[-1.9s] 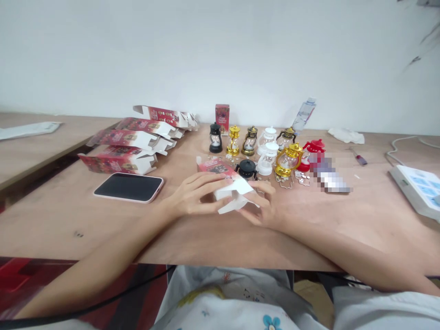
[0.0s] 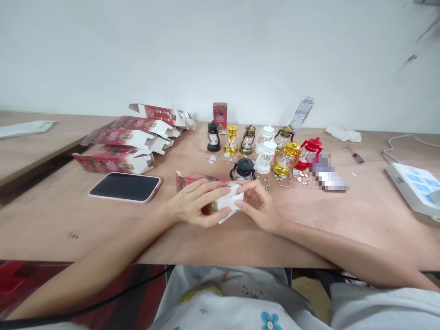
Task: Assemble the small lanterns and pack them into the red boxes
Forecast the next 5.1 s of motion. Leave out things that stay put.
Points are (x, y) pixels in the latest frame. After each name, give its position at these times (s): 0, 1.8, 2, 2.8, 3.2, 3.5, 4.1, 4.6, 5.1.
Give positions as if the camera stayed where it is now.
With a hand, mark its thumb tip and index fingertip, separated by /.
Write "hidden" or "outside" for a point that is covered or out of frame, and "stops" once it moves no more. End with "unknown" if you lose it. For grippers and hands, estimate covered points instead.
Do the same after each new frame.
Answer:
red cardboard box: (213, 194) (210, 178) (210, 178) (217, 181) (218, 187) (220, 186) (226, 186) (227, 192) (227, 193)
black mini lantern: (243, 171) (243, 171) (242, 176) (239, 137) (216, 157) (218, 164) (230, 176) hidden hidden
left hand: (224, 209)/(231, 201) (213, 188)/(200, 152) (211, 181)/(199, 152) (220, 183)/(193, 162) (224, 185)/(196, 166) (226, 191)/(205, 159) (226, 196)/(224, 164) (227, 203)/(230, 170) (228, 201)/(210, 159)
right hand: (238, 205)/(241, 195) (237, 203)/(230, 205) (240, 185)/(244, 165) (239, 141)/(267, 108) (213, 171)/(218, 143) (221, 170)/(222, 159) (238, 167)/(226, 174) (225, 172)/(221, 125) (228, 172)/(203, 161)

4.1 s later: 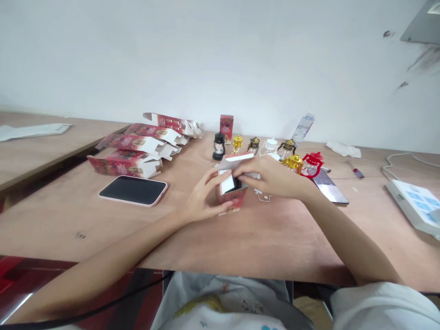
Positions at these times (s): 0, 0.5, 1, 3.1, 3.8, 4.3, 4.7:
red cardboard box: (232, 193) (233, 199) (233, 200) (240, 128) stops
white mini lantern: (270, 166) (270, 166) (270, 166) (270, 166) (270, 166) (244, 169) (232, 180)
left hand: (231, 203)/(232, 173) (232, 210)/(237, 178) (233, 208)/(219, 167) unknown
right hand: (245, 176)/(232, 182) (233, 180)/(231, 138) (236, 181)/(213, 169) (243, 123)/(241, 106) (270, 155)/(265, 161) (248, 175)/(248, 178) (259, 192)/(253, 187)

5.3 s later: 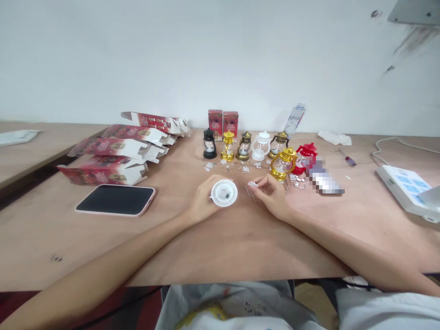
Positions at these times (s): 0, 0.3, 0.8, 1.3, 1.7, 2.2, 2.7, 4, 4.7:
white mini lantern: (223, 192) (224, 194) (215, 182) (225, 192) (229, 195) (229, 196) (229, 196) (229, 191) (229, 192)
small white battery cover: (252, 185) (244, 196) (240, 204) stops
left hand: (231, 198)/(232, 184) (231, 198)/(233, 185) (224, 190)/(221, 177) (231, 199)/(230, 182) (232, 201)/(232, 183) (234, 202)/(232, 184) (233, 202)/(232, 183) stops
right hand: (251, 187)/(259, 190) (245, 197)/(244, 197) (256, 185)/(250, 184) (254, 184)/(255, 187) (241, 198)/(238, 199) (243, 199)/(237, 200) (264, 193)/(260, 196) (246, 192)/(234, 178) (267, 186)/(261, 186)

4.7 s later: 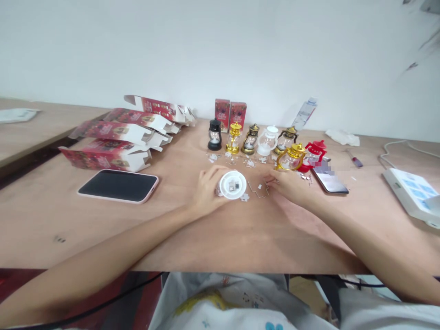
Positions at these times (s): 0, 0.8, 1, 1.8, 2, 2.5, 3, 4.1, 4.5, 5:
white mini lantern: (232, 185) (231, 186) (230, 186) (233, 187) (232, 183) (231, 182) (231, 183) (229, 183) (227, 177) (230, 182)
small white battery cover: (245, 197) (245, 197) (245, 197) (245, 197) (245, 197) (244, 195) (239, 177) hidden hidden hidden
left hand: (238, 192)/(235, 174) (239, 193)/(236, 175) (239, 193)/(235, 175) (238, 192)/(236, 175) (237, 190)/(233, 173) (236, 188)/(232, 172) (236, 190)/(233, 174) (235, 188)/(232, 174) (228, 181)/(228, 170) (235, 189)/(232, 173)
right hand: (271, 181)/(265, 181) (241, 186)/(236, 185) (237, 185)/(233, 184) (236, 183)/(241, 169) (251, 184)/(250, 177) (246, 199)/(243, 194) (243, 183)/(240, 180) (239, 189)/(227, 188) (238, 196)/(219, 186) (244, 184)/(241, 178)

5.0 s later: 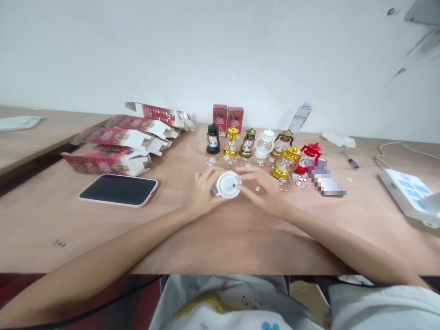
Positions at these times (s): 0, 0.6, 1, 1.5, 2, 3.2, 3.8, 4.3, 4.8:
white mini lantern: (228, 184) (227, 189) (227, 182) (228, 184) (229, 185) (231, 188) (231, 189) (222, 178) (213, 169)
right hand: (241, 187)/(237, 180) (242, 192)/(238, 192) (255, 178)/(253, 179) (262, 188)/(259, 189) (248, 181)/(246, 177) (242, 193)/(236, 192) (240, 194)/(236, 196) (243, 189)/(245, 184) (242, 200)/(233, 200)

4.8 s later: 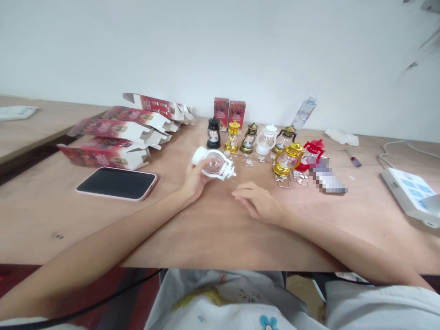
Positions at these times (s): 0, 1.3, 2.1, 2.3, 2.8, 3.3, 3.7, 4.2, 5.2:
white mini lantern: (213, 164) (217, 167) (220, 171) (220, 172) (220, 172) (220, 172) (220, 171) (217, 165) (227, 159)
left hand: (213, 159)/(213, 156) (215, 161)/(219, 157) (219, 165)/(223, 163) (220, 166)/(224, 165) (221, 167)/(224, 165) (219, 167)/(225, 163) (218, 166)/(224, 163) (214, 159)/(219, 157) (224, 165)/(218, 165)
right hand: (242, 196)/(233, 196) (245, 182)/(250, 179) (240, 184)/(249, 180) (238, 186)/(247, 183) (241, 184)/(240, 184) (239, 184)/(248, 178) (240, 182)/(249, 178) (235, 184)/(241, 182) (242, 194)/(247, 176)

